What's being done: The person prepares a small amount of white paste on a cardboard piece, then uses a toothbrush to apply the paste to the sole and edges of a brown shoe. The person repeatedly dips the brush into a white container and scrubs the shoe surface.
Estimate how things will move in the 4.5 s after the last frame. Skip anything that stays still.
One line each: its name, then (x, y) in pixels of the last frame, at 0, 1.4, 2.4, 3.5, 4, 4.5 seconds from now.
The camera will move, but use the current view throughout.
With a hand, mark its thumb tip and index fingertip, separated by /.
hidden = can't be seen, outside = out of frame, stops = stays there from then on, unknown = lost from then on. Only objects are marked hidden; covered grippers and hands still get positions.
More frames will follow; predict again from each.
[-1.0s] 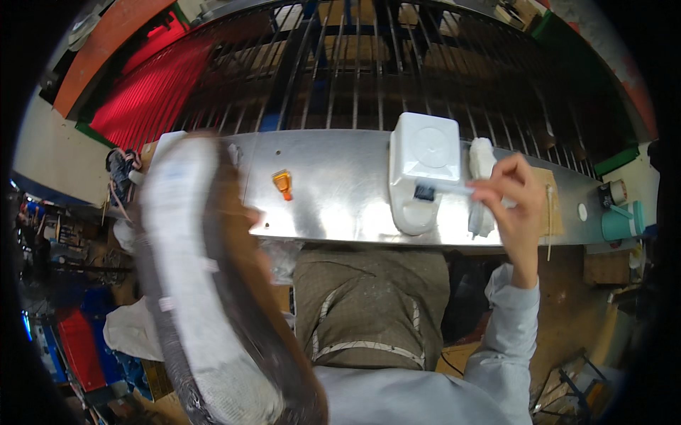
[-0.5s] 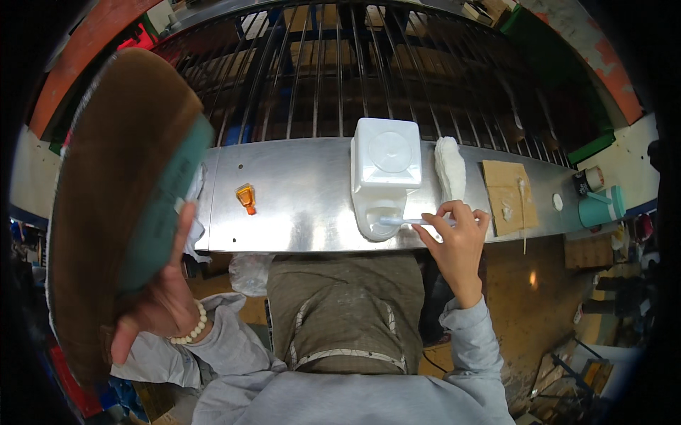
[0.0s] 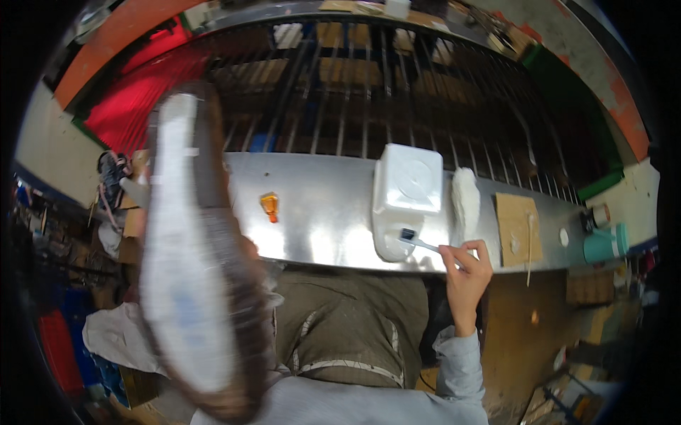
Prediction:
brown suede shoe: (202, 260) (331, 240) (327, 227) (277, 239) (268, 235) (274, 242)
light blue toothbrush: (428, 245) (458, 192) (428, 312) (417, 271) (420, 288) (423, 320)
left hand: (189, 217)/(149, 168) (349, 297)/(339, 371) (346, 301)/(305, 350) (294, 314)/(187, 223) (291, 301)/(170, 221) (275, 298)/(163, 217)
right hand: (442, 250)/(447, 245) (438, 222)/(488, 177) (423, 302)/(447, 249) (413, 277)/(438, 234) (413, 291)/(442, 250) (412, 312)/(435, 270)

